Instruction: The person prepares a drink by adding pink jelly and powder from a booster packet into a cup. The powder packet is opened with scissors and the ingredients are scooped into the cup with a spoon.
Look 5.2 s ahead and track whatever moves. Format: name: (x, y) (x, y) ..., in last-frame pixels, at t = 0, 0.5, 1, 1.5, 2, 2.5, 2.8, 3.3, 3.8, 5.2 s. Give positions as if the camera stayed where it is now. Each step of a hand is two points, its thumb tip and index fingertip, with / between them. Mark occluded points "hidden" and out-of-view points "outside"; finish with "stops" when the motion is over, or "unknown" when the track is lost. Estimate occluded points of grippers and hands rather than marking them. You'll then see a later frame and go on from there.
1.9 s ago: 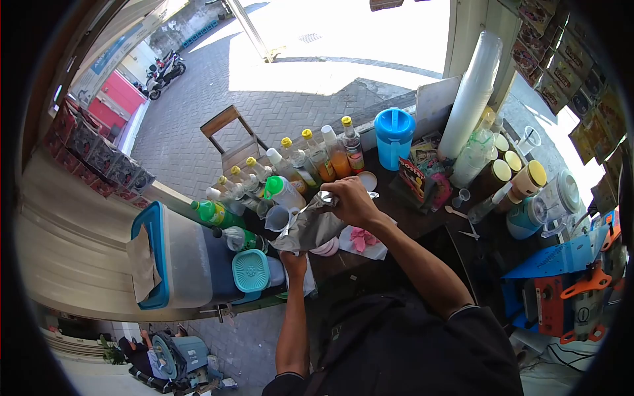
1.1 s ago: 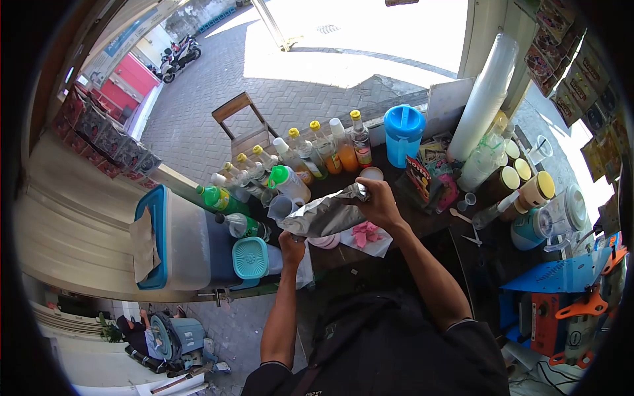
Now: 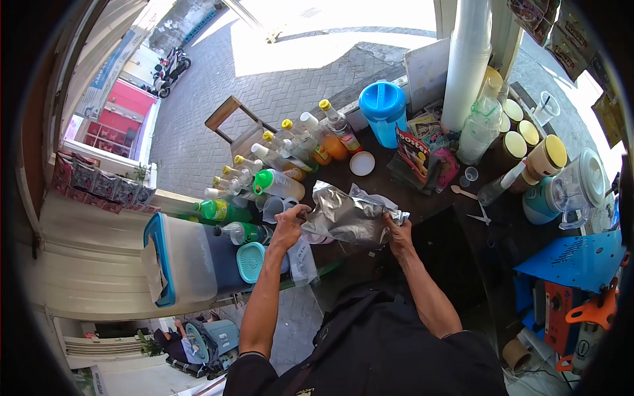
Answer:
silver foil powder pouch: (351, 217) (342, 214) (342, 239) (374, 239) (404, 180) (422, 158) (417, 163) (410, 179) (404, 169) (400, 163)
small wooden spoon: (464, 192) (464, 192) (464, 192) (464, 192) (464, 192) (460, 196) (457, 207) (451, 228) (459, 209) (305, 237)
left hand: (299, 221)/(308, 209) (292, 220)/(294, 188) (329, 236)/(356, 212) (380, 232)/(394, 229) (395, 180)/(404, 179) (446, 174)/(457, 164) (452, 158)/(455, 151) (405, 166)/(407, 159) (399, 137)/(402, 129) (333, 346)/(336, 347)
right hand: (384, 214)/(386, 212) (376, 216)/(374, 206) (357, 239)/(341, 237) (385, 244)/(372, 243) (450, 207)/(450, 208) (461, 199)/(463, 193) (460, 200)/(461, 198) (451, 226)/(452, 228) (457, 220)/(458, 214) (312, 229)/(312, 229)

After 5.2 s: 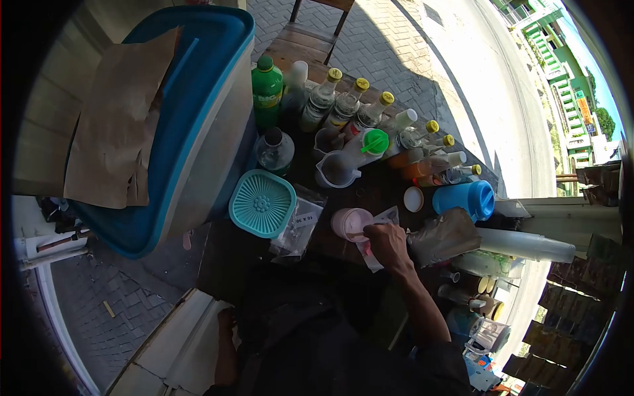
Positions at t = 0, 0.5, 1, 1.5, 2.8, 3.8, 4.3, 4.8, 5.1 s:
small wooden spoon: (358, 235) (359, 215) (359, 218) (363, 215) hidden (358, 223) stops
thin rubber band: hidden (365, 193) (365, 193) (365, 193) (365, 193) (386, 185) (426, 267) (432, 298) (442, 297)
left hand: (233, 309)/(233, 309) (225, 297)/(226, 299) (226, 298)/(230, 300) (233, 305)/(230, 305) (473, 305)/(477, 271) (260, 281)/(259, 284) (266, 278)/(259, 275) (438, 310)/(433, 307) (456, 286)/(452, 288)
right hand: (372, 234)/(369, 233) (367, 226)/(365, 223) (365, 225)/(364, 224) (364, 226)/(362, 222) (441, 269)/(433, 256) (381, 196)/(383, 189) (436, 273)/(435, 265) (447, 314)/(455, 298) (467, 308)/(461, 304)

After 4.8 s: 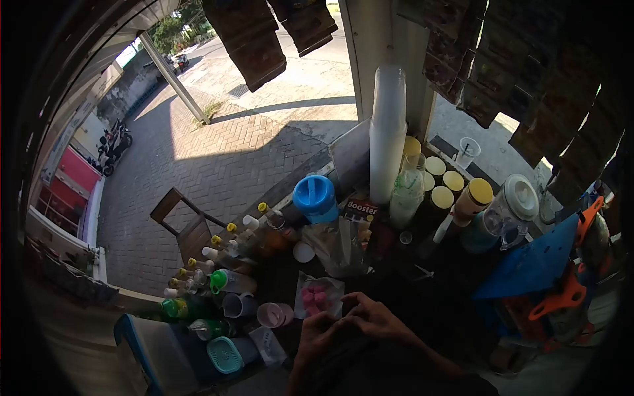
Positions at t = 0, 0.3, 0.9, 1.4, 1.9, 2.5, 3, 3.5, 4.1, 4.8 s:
silver foil powder pouch: (339, 247) (339, 247) (342, 250) (336, 250) (329, 261) (282, 304) (278, 337) (282, 334) (285, 332) (283, 324)
thin rubber band: (339, 315) (352, 302) hidden hidden hidden hidden hidden hidden hidden hidden
left hand: (342, 322)/(340, 322) (346, 285)/(346, 289) (347, 237)/(333, 216) (355, 239)/(341, 221) (342, 264)/(332, 248) (316, 336)/(311, 327) (277, 362)/(273, 357) (279, 363)/(277, 359) (296, 358)/(279, 347) (289, 371)/(285, 366)
right hand: (348, 320)/(344, 300) (373, 289)/(363, 293) (357, 227)/(355, 213) (355, 232)/(348, 223) (335, 264)/(323, 253) (297, 339)/(277, 335) (271, 371)/(243, 367) (276, 371)/(248, 369) (286, 371)/(274, 374) (286, 378)/(266, 374)

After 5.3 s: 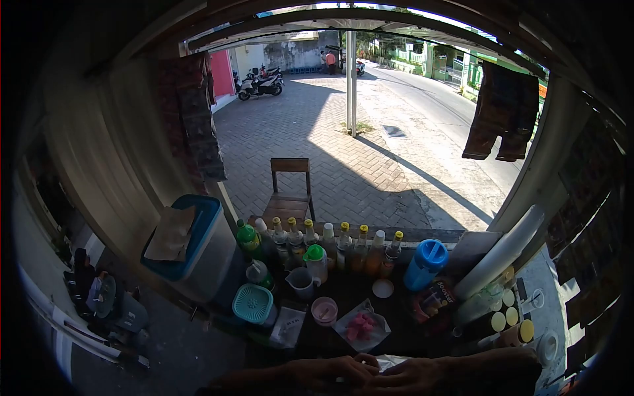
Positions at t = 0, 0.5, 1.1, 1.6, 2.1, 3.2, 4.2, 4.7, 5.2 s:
silver foil powder pouch: (386, 365) (382, 357) (361, 317) (345, 336) (339, 328) (364, 314) hidden hidden (370, 344)
left hand: (358, 392)/(363, 395) (364, 384)/(371, 384) (366, 349)/(364, 345) (339, 330)/(346, 331) (338, 321)/(344, 321) (384, 327)/(383, 325) unknown
right hand: (371, 380)/(358, 378) (384, 393)/(373, 386) (362, 358)/(365, 331) (362, 355)/(366, 349) (350, 349)/(356, 347) (357, 350)/(355, 335) unknown

